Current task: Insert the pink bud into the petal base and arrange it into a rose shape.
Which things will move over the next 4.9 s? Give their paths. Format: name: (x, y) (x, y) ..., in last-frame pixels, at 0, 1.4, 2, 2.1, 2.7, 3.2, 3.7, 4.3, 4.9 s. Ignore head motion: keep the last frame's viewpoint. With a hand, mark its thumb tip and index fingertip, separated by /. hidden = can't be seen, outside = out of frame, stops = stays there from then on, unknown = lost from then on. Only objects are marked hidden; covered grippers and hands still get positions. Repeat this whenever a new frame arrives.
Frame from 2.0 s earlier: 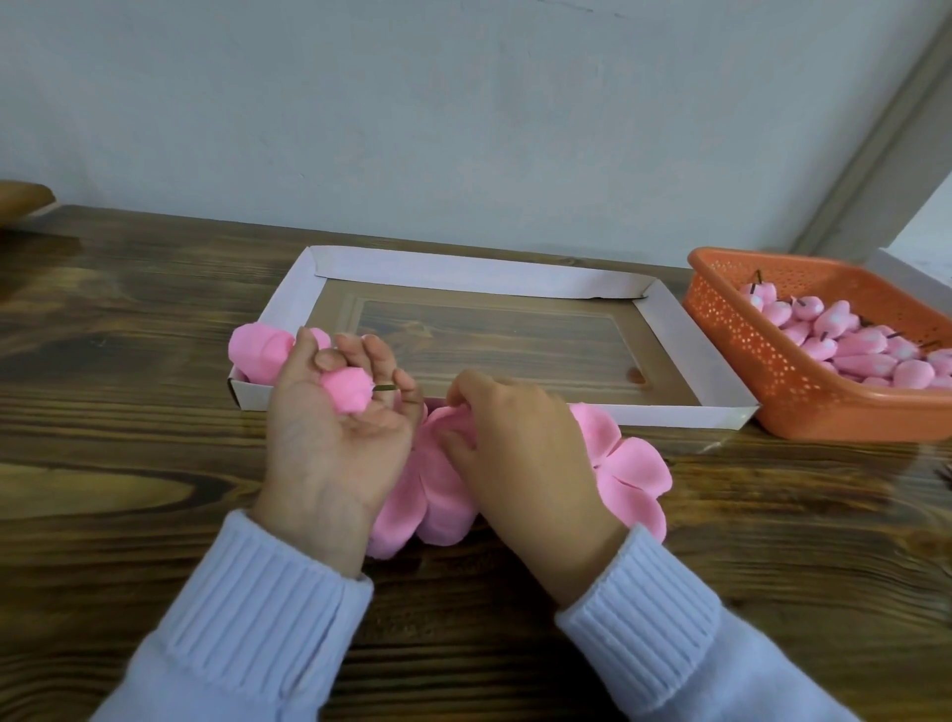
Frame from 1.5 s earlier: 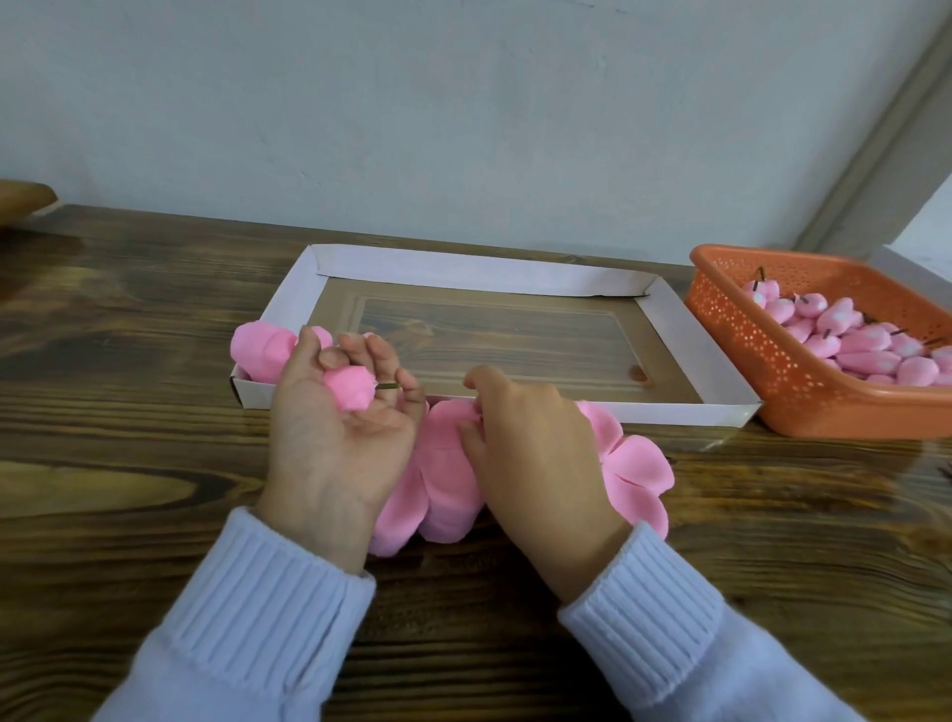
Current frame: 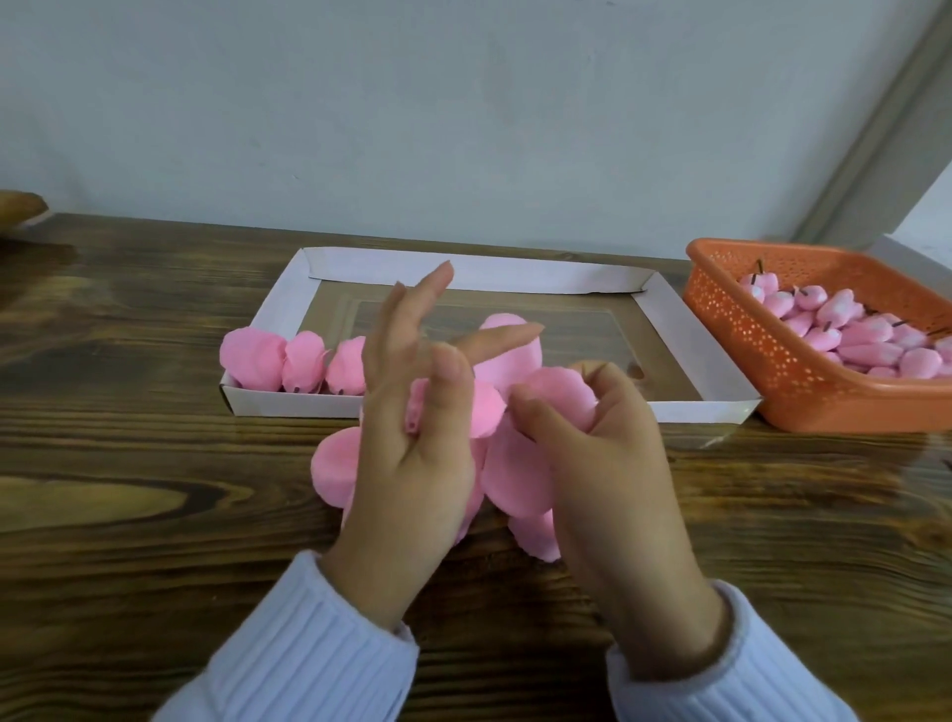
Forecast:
pink foam rose: (458, 408) (444, 403) (448, 391) (456, 384) (458, 395) (433, 380) (481, 399) (474, 398) (485, 405)
pink five-petal sheet: (518, 409) (498, 422) (513, 453) (514, 457) (486, 499) (493, 453) (516, 476) (520, 469) (523, 478)
left hand: (447, 336)/(528, 310) (452, 340)/(417, 260) (475, 343)/(476, 304) (514, 354)/(478, 294) (535, 399)/(556, 381) (480, 328)/(528, 319) (572, 387)/(595, 393) (510, 361)/(557, 381) (508, 356)/(573, 400)
right hand: (510, 387)/(532, 390) (560, 373)/(499, 354) (460, 443)/(452, 387) (463, 430)/(456, 381) (474, 432)/(456, 383) (515, 398)/(501, 391) (520, 389)/(524, 397) (514, 400)/(520, 379) (521, 397)/(512, 389)

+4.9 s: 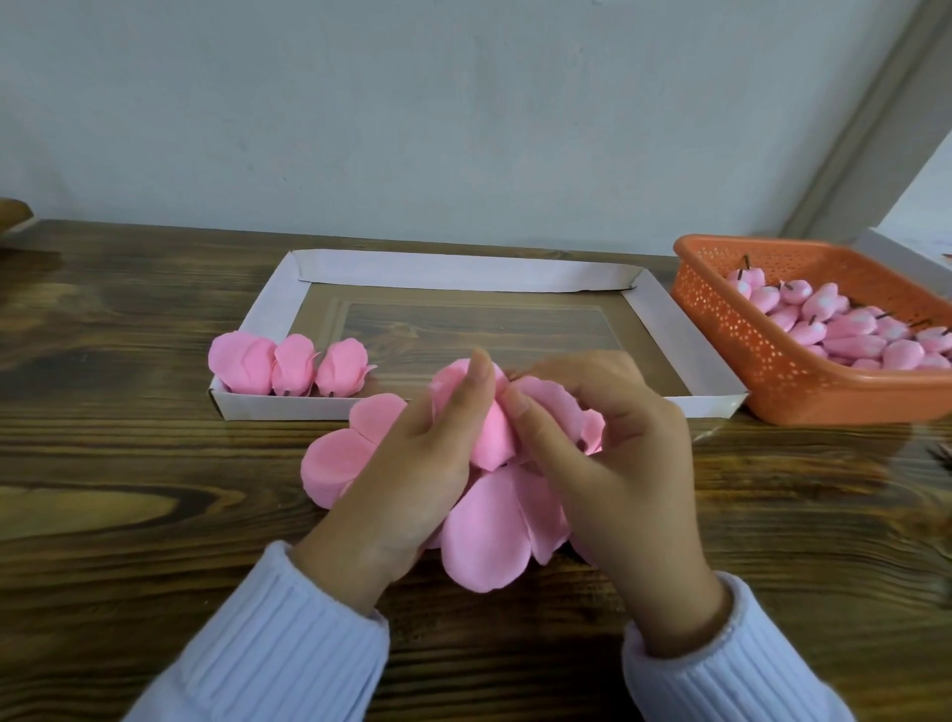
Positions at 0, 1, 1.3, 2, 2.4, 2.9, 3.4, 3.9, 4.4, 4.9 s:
pink foam rose: (470, 405) (483, 411) (469, 404) (482, 408) (485, 410) (491, 413) (444, 381) (441, 375) (446, 388) (454, 404)
pink five-petal sheet: (509, 476) (522, 482) (513, 478) (527, 475) (535, 470) (530, 481) (502, 467) (507, 460) (496, 483) (493, 505)
left hand: (490, 356)/(558, 398) (549, 413)/(553, 354) (553, 400)/(535, 337) (544, 402)/(597, 356) (556, 394)/(602, 357) (556, 426)/(558, 371) (524, 370)/(534, 370) (508, 375)/(524, 347) (517, 394)/(538, 349) (553, 440)/(564, 352)
right hand: (506, 396)/(497, 389) (506, 404)/(504, 384) (500, 405)/(504, 397) (550, 384)/(535, 382) (553, 387)/(536, 391) (532, 385)/(519, 385) (504, 402)/(527, 346) (478, 412)/(498, 360) (472, 430)/(464, 400) (484, 441)/(461, 403)

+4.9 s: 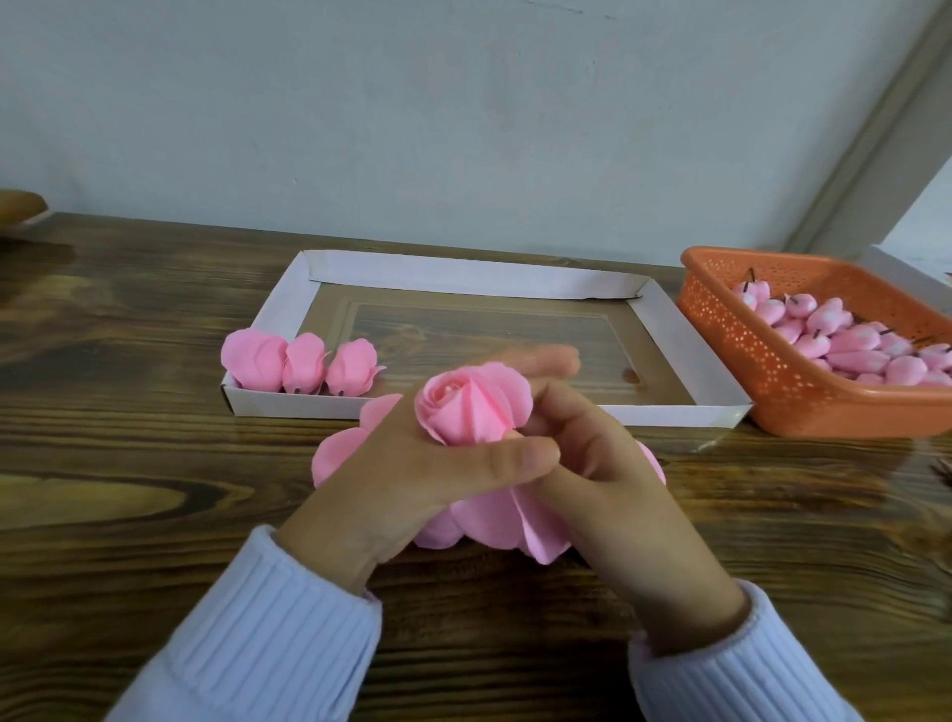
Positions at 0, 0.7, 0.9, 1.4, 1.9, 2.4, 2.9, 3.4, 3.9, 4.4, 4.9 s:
pink foam rose: (470, 405) (436, 386) (442, 390) (456, 390) (499, 416) (421, 373) (445, 382) (512, 412) (539, 433) (514, 419) (455, 365)
pink five-petal sheet: (506, 506) (503, 463) (514, 467) (523, 451) (541, 459) (473, 454) (500, 441) (565, 431) (583, 422) (570, 431) (510, 433)
left hand: (570, 443)/(578, 358) (477, 342)/(525, 318) (519, 356)/(545, 317) (514, 370)/(534, 320) (578, 413)/(588, 426) (476, 350)/(497, 374) (490, 364)/(492, 393) (599, 420)/(569, 416) (610, 516)/(599, 397) (573, 477)/(583, 450) (515, 377)/(506, 380)
right hand: (496, 443)/(474, 405) (528, 393)/(514, 377) (517, 403)/(514, 384) (523, 401)/(532, 389) (556, 388)/(559, 366) (465, 451)/(480, 417) (523, 416)/(514, 434) (535, 400)/(551, 378) (533, 413)/(547, 407) (542, 398)/(537, 395) (547, 402)/(535, 395)

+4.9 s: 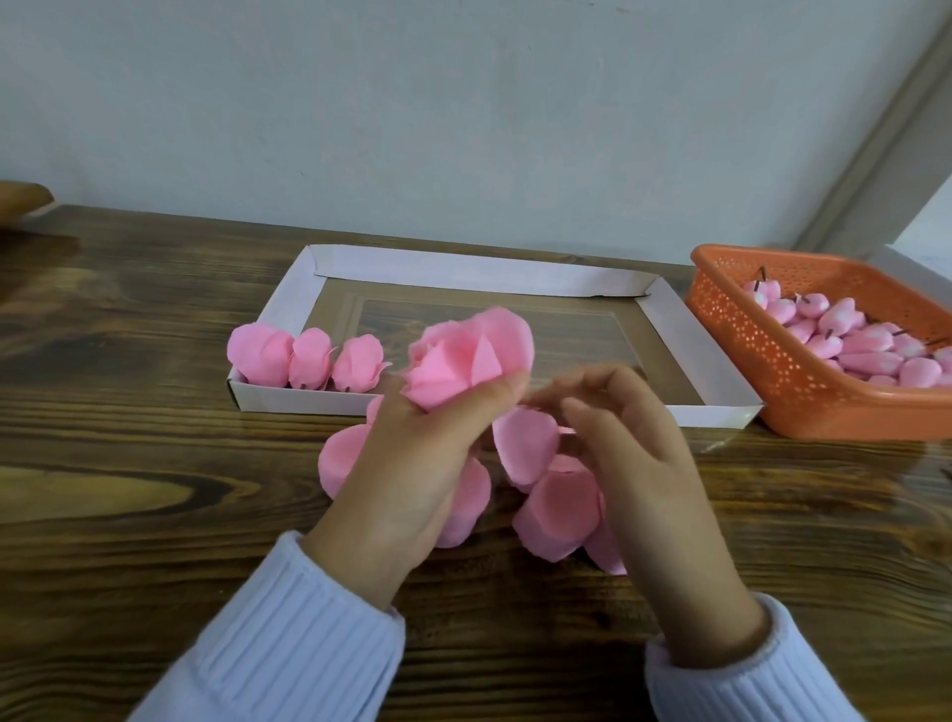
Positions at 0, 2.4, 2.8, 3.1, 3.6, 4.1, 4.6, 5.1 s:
pink foam rose: (466, 362) (524, 444) (475, 388) (494, 394) (482, 404) (472, 397) (488, 413) (468, 407)
left hand: (526, 375)/(517, 378) (578, 490)/(582, 447) (566, 404)/(556, 384) (592, 420)/(582, 392) (584, 414)/(572, 408) (575, 418)/(550, 427) (598, 435)/(586, 428) (561, 401)/(560, 434)
right hand: (558, 401)/(546, 394) (555, 416)/(498, 402) (517, 421)/(470, 398) (504, 414)/(466, 434) (499, 416)/(444, 425) (507, 432)/(451, 402) (490, 423)/(457, 446) (493, 433)/(452, 441)

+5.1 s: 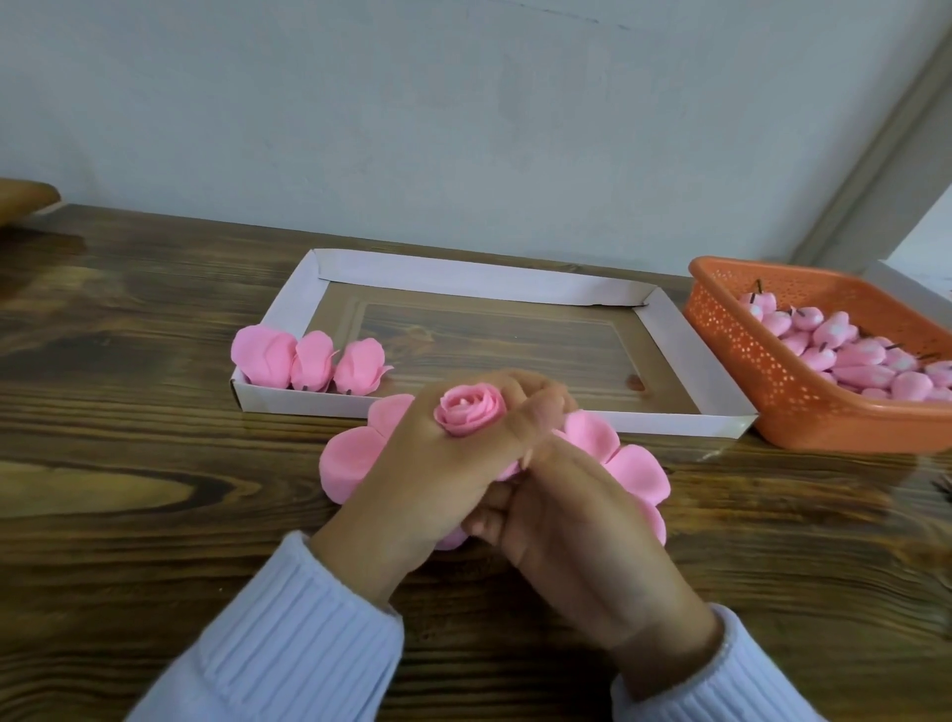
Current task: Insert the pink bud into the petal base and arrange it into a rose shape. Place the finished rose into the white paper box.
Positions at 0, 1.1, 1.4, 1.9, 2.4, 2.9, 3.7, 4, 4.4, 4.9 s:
pink foam rose: (470, 411) (538, 384) (551, 385) (424, 260) (405, 369) (388, 372) (398, 377) (402, 369) stops
left hand: (561, 406)/(560, 438) (565, 381)/(525, 352) (553, 403)/(536, 373) (424, 242)/(430, 189) (428, 357)/(411, 362) (417, 365)/(394, 367) (424, 350)/(391, 370) (411, 272)/(396, 284) (452, 291)/(463, 267) (544, 452)/(536, 446)
right hand: (494, 437)/(454, 444) (547, 403)/(485, 402) (559, 391)/(513, 410) (543, 420)/(507, 397) (545, 427)/(507, 398) (538, 431)/(504, 404) (529, 427)/(503, 405) (546, 425)/(504, 404) (664, 408)/(672, 404) (719, 407)/(753, 393)

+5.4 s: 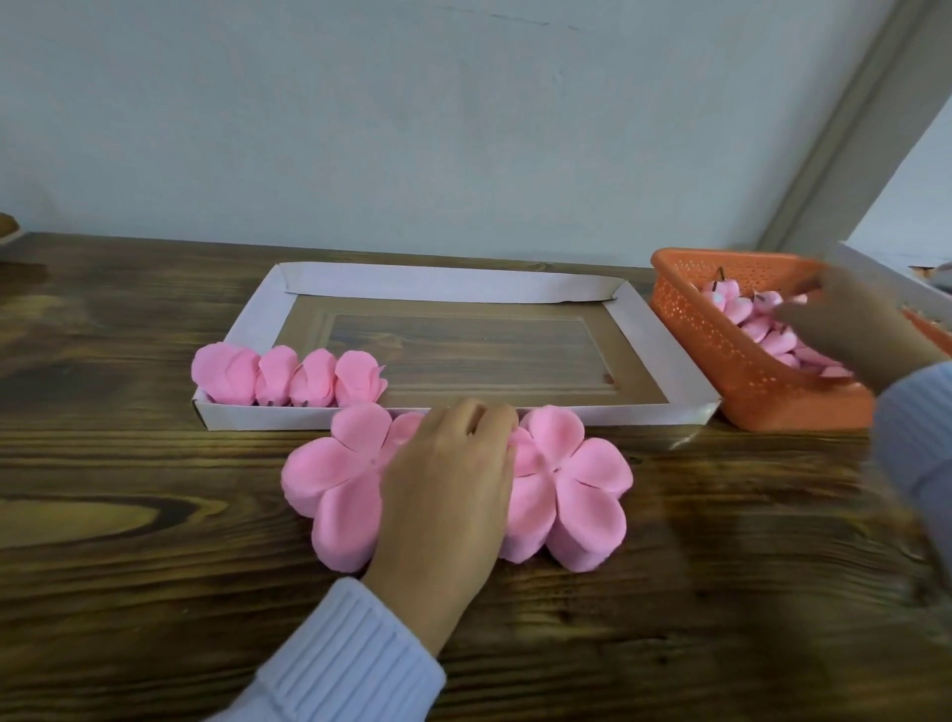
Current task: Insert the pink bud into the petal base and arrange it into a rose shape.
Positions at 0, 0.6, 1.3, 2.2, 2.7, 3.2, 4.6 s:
pink five-petal sheet: (555, 470) (555, 470) (558, 467) (543, 444) (519, 419) (516, 421) (503, 430)
pink bud with stem: hidden hidden hidden hidden (693, 265) (576, 362) (641, 428)
left hand: (497, 469)/(505, 444) (488, 461)/(501, 442) (511, 456)/(506, 458) (469, 397)/(499, 432) (452, 393)/(507, 393) (470, 381)/(538, 390) (492, 415)/(522, 421)
right hand: (774, 302)/(774, 305) (758, 350)/(764, 354) (728, 330)/(735, 328) (738, 327)/(751, 326) (683, 272)/(674, 291) (568, 383)/(542, 383) (620, 417)/(662, 371)

